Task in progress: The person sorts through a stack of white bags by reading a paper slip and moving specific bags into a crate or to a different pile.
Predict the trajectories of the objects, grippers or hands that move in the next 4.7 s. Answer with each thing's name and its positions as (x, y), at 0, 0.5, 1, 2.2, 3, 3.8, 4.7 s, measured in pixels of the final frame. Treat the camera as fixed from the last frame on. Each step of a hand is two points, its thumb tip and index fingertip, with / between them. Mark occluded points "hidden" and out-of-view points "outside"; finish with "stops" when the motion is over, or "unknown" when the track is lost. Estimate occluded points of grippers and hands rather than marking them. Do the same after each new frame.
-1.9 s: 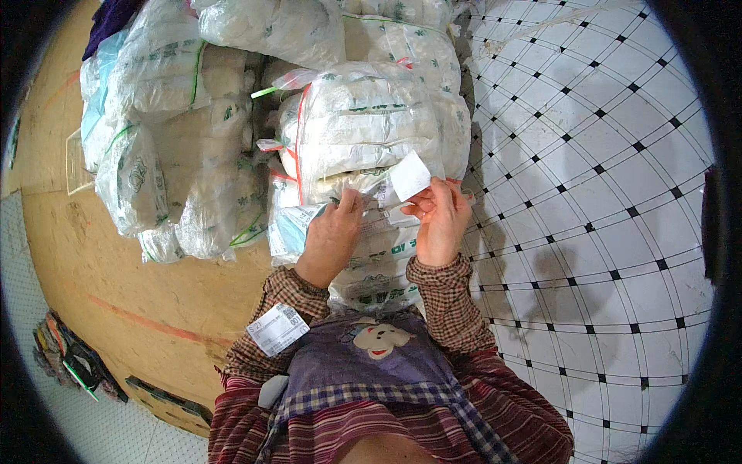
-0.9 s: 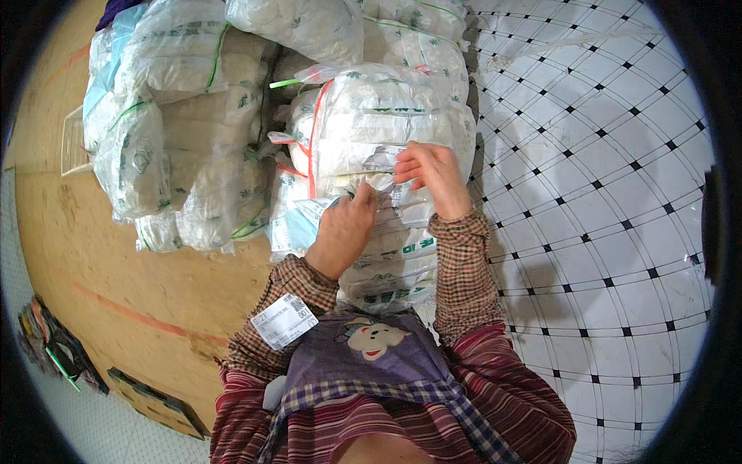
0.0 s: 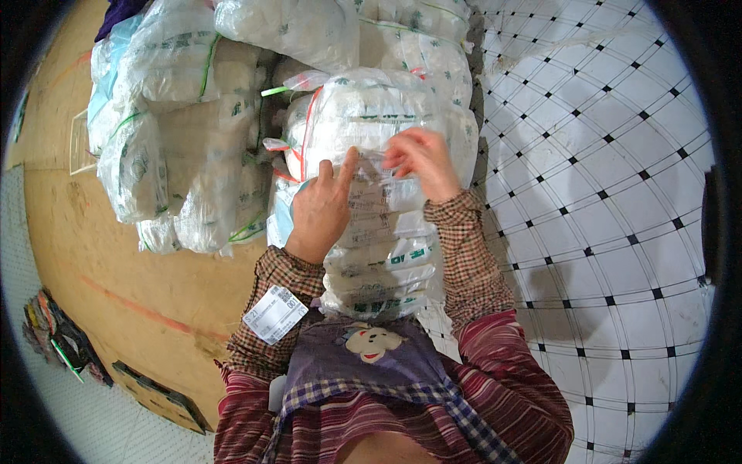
label strip with blue backing: (282, 220) (265, 206) (270, 188) hidden hidden (250, 157) (269, 142)
white bag with green print: (342, 160) (352, 144) (371, 127) (520, 16) (460, 96) stops
white bag with green print: (365, 131) (365, 131) (365, 131) (365, 131) (349, 130) outside (431, 60)
large clear plastic sack with red stripe: (373, 197) (372, 191) (379, 179) (381, 179) (372, 176) (369, 174) (334, 136)
left hand: (334, 193)/(347, 156) (310, 176)/(312, 138) (309, 170)/(312, 133) (289, 177)/(310, 134) (289, 139)/(309, 117) (290, 140)/(304, 120) (250, 141)/(195, 100)
right hand: (390, 139)/(386, 145) (362, 156)/(365, 127) (384, 145)/(396, 137) (528, 47)/(537, 56) (359, 120)/(357, 106) outside (336, 125)/(314, 158)

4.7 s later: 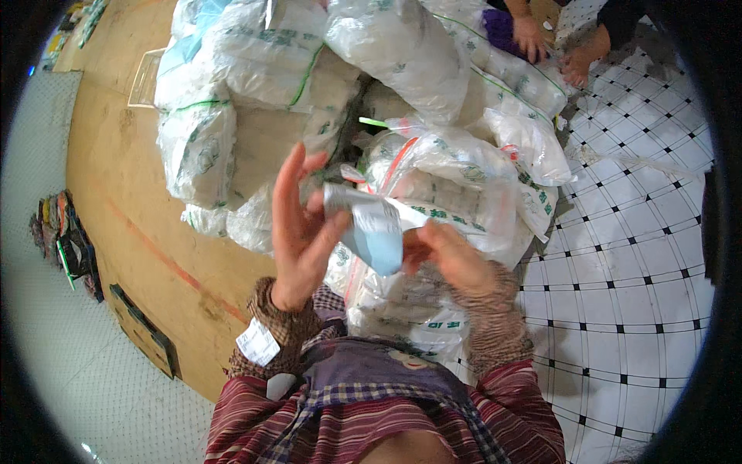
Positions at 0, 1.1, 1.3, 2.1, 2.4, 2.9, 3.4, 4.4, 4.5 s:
label strip with blue backing: (369, 226) (299, 281) (298, 284) (312, 284) (312, 286) (314, 285) (298, 255) (346, 148) (343, 149)
white sticker label: hidden (300, 228) (296, 230) (317, 245) (314, 274) (316, 245) hidden hidden hidden
white bag with green print: (446, 162) hidden hidden hidden hidden hidden (443, 161) (440, 182) (442, 182)
large clear plastic sack with red stripe: (429, 226) (429, 226) (429, 226) (429, 226) (429, 226) (429, 226) (429, 226) (436, 245) (434, 246)
left hand: (348, 214)/(297, 143) (300, 350)/(245, 276) (299, 351)/(245, 276) (305, 336)/(294, 287) (305, 349)/(294, 299) (302, 358)/(286, 289) (283, 316)/(269, 267) (397, 145)/(394, 144) (395, 145)/(390, 145)
right hand: (431, 215)/(397, 232) (340, 238)/(325, 204) (335, 239)/(320, 205) (339, 251)/(332, 207) (343, 237)/(358, 168) (357, 206)/(366, 152) (444, 179)/(442, 165) (469, 205)/(471, 201) (477, 209)/(480, 205)

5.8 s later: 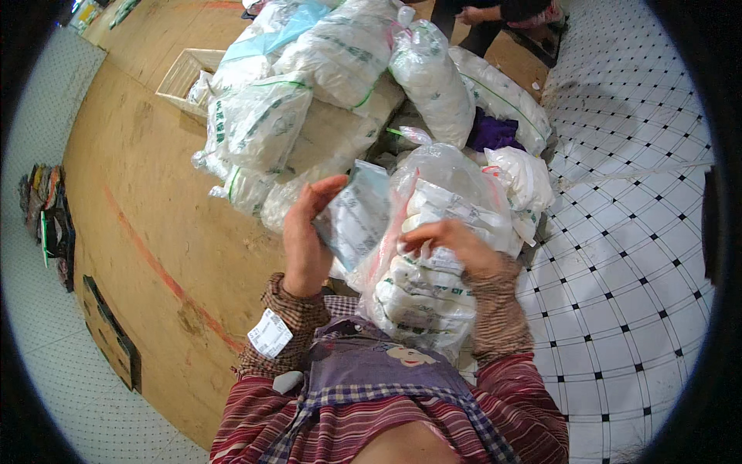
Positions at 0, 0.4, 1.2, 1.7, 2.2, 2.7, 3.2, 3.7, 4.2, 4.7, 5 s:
label strip with blue backing: (354, 216) (235, 249) (134, 211) (145, 165) (130, 109) (113, 160) (117, 157) (156, 170) (186, 155) (144, 144) (127, 145)
white sticker label: hidden hidden (136, 178) (155, 141) (139, 151) (126, 159) (115, 167) (169, 173) (206, 160) (179, 115) hidden
white bag with green print: (238, 128) (238, 128) (238, 128) (238, 128) (238, 128) (238, 128) (238, 128) (238, 128) (231, 119) (154, 122) (120, 116)
left hand: (304, 185)/(340, 180) (224, 284)/(233, 247) (136, 248)/(142, 226) (141, 215)/(148, 198) (91, 105)/(93, 95) (111, 178)/(115, 159) (119, 181)/(122, 173) (145, 187)/(151, 184) (230, 131)/(230, 135) (148, 120)/(165, 114) (124, 123)/(139, 114)
right hand: (436, 227)/(409, 241) (252, 222)/(246, 215) (129, 195)/(133, 184) (143, 125)/(152, 114) (164, 215)/(165, 215) (141, 206)/(143, 200) (111, 174)/(107, 161) (174, 169)/(174, 171) (212, 157)/(214, 160) (182, 114)/(186, 107) (123, 129)/(123, 110)

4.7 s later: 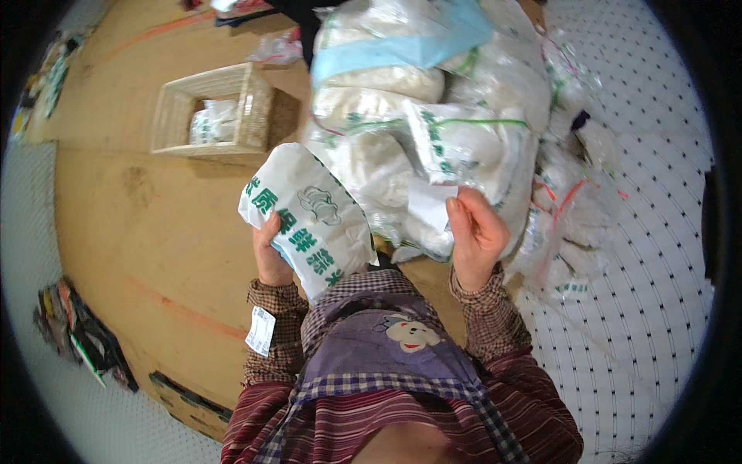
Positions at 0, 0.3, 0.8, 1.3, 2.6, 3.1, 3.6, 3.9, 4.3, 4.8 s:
label strip with blue backing: (282, 255) (249, 274) (220, 204) (256, 270) (446, 279) (454, 267) (494, 322) (514, 366) (505, 390) (490, 381)
white bag with green print: (307, 218) (229, 244) (172, 171) (153, 189) stops
white bag with green print: (487, 272) (487, 272) (487, 272) (487, 272) (487, 272) (497, 265) (528, 311) (555, 352) (552, 375) (539, 366)
white bag with green print: (504, 273) (504, 273) (504, 273) (504, 273) (504, 273) (507, 278) (530, 313) (543, 342) (561, 344) (546, 331)
left hand: (271, 214)/(281, 189) (213, 239)/(232, 209) (163, 164)/(175, 156) (267, 221)/(293, 243) (464, 309)/(464, 295) (475, 274)/(466, 265) (502, 313)/(501, 307) (524, 352)/(523, 343) (515, 373)/(514, 361) (501, 362)/(499, 349)
right hand: (445, 204)/(452, 192) (239, 258)/(213, 225) (247, 193)/(255, 177) (299, 317)/(344, 290) (482, 317)/(488, 312) (490, 274)/(490, 270) (534, 318)/(532, 316) (554, 348)/(551, 347) (576, 349)/(575, 345) (569, 328)/(567, 324)

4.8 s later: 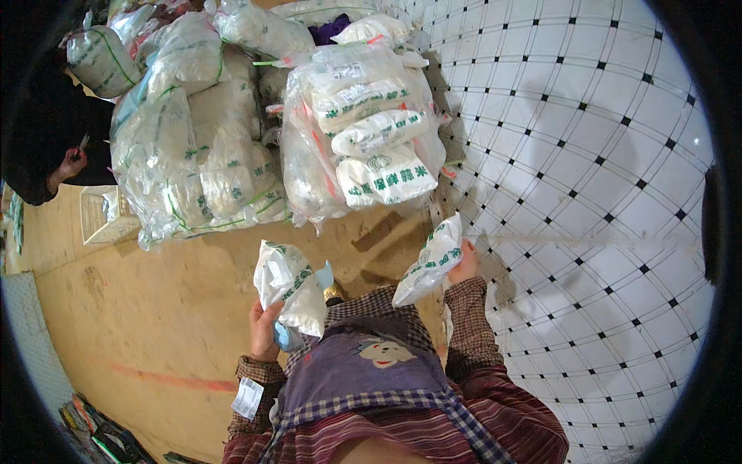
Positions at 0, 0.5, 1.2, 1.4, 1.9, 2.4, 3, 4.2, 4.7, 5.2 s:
label strip with blue backing: (285, 336) (282, 315) (297, 290) (295, 291) (293, 307) (235, 370) (175, 387) (85, 214) (104, 248) (198, 216)
white bag with green print: (290, 287) (278, 249) (301, 221) (290, 225) (279, 243) (214, 329) (153, 396) (79, 190) hidden hidden
white bag with green print: (430, 260) (378, 187) (376, 179) (378, 177) (385, 193) (351, 276) (163, 287) (90, 189) hidden hidden
white bag with green print: (386, 177) (379, 170) (368, 159) (365, 157) (383, 157) (345, 244) (158, 265) hidden hidden hidden
left hand: (278, 304)/(279, 290) (262, 283)/(258, 271) (289, 257)/(286, 245) (284, 258)/(280, 246) (274, 275)/(272, 262) (217, 347)/(217, 334) (158, 402)/(156, 395) (82, 195)/(87, 200) (131, 283)/(137, 281) (228, 190)/(233, 178)
right hand: (462, 238)/(456, 236) (415, 162)/(399, 163) (403, 129)/(396, 132) (400, 104)/(380, 114) (404, 151)/(406, 157) (371, 271)/(371, 254) (169, 267)/(173, 260) (193, 261)/(189, 265) (202, 376)/(201, 374) (263, 341)/(267, 339)

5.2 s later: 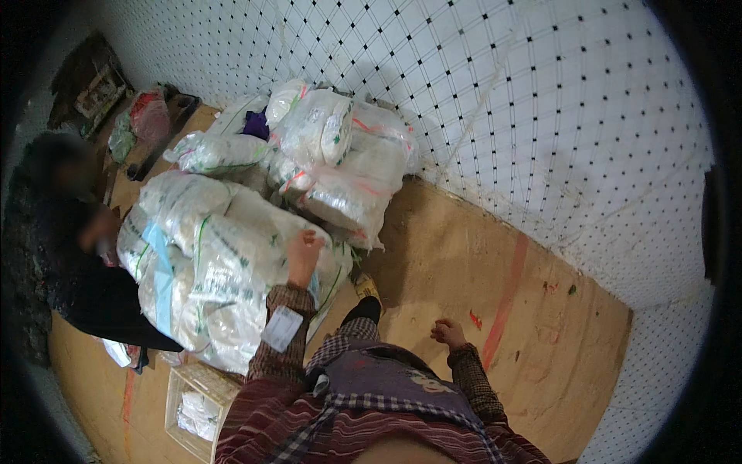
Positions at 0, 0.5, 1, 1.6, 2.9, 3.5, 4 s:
label strip with blue backing: (314, 284) hidden hidden (275, 195) (286, 211) (373, 384) (373, 403)
large clear plastic sack with red stripe: (325, 130) (319, 128) (313, 136) (314, 143) (342, 128) (314, 299) (313, 362)
left hand: (321, 238)/(313, 234) (292, 149)/(284, 139) (238, 147)/(225, 141) (293, 141)/(290, 144) (292, 181)/(284, 181) (339, 387)/(329, 384) (350, 418)/(340, 419)
right hand: (437, 325)/(436, 325) (411, 202)/(410, 203) (342, 139)/(326, 127) (298, 134)/(293, 127) (358, 38)/(348, 44) (270, 176)/(265, 193) (279, 316)/(282, 322)

